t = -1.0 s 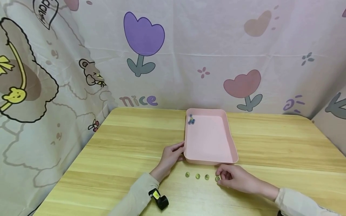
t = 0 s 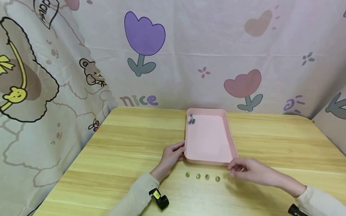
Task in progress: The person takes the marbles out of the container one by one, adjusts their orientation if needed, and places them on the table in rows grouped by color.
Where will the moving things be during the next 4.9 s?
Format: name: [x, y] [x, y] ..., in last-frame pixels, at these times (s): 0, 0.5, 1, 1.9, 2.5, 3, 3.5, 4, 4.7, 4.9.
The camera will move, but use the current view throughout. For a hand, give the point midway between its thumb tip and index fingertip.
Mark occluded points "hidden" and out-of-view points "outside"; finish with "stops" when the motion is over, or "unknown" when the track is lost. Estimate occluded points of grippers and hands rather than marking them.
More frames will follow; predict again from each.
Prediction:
yellow glass marble: [192, 118] [192, 118] [192, 118] [192, 118] [192, 118] [190, 117] [190, 117] [194, 115] [196, 113] [197, 113]
right hand: [228, 175] [221, 147] [210, 123] [197, 112] [191, 118] [189, 120] [189, 118] [194, 115] stops

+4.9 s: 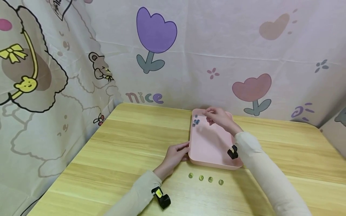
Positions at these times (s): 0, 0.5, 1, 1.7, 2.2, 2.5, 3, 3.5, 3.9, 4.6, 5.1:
yellow glass marble: [204, 114] [207, 116] [211, 120] [215, 128] [217, 131] [217, 133] [220, 141] [226, 152] [227, 156] [229, 159] [231, 165]
right hand: [201, 115] [205, 117] [209, 121] [213, 129] [214, 134] [214, 136] [217, 143] [224, 155] [225, 158] [227, 162] [231, 168]

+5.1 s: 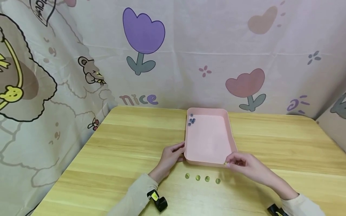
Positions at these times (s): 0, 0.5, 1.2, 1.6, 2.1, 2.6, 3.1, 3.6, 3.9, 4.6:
yellow glass marble: [226, 164] [226, 166] [227, 177] [227, 179] stops
right hand: [225, 167] [226, 170] [226, 179] [227, 183] [226, 184] [225, 183] [226, 183] [228, 186] [236, 183] [243, 154]

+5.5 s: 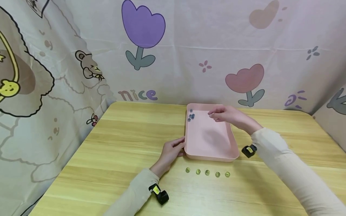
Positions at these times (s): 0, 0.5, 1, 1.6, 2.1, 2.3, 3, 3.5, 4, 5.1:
blue glass marble: [189, 119] [189, 119] [189, 119] [189, 119] [189, 121] [189, 121] [191, 120] [196, 116] [197, 115] [197, 128]
right hand: [206, 116] [196, 111] [190, 114] [187, 119] [186, 121] [186, 121] [188, 121] [193, 117] [195, 116] [195, 131]

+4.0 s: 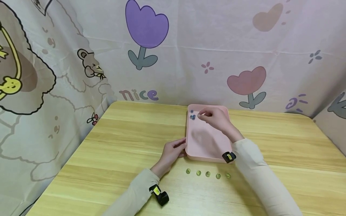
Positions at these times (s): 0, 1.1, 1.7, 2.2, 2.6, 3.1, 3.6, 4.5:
blue glass marble: [199, 116] [198, 129] [197, 132] [196, 137] [197, 142] [195, 151] [196, 159] [188, 181]
right hand: [196, 117] [196, 132] [194, 135] [193, 140] [193, 146] [192, 156] [192, 163] [183, 186]

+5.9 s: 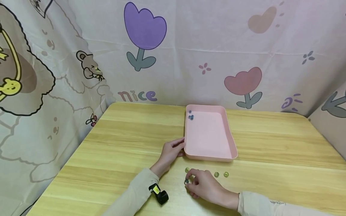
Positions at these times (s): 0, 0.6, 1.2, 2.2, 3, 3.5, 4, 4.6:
right hand: [181, 187] [186, 189] [193, 166] [201, 116] [195, 116] [189, 120] stops

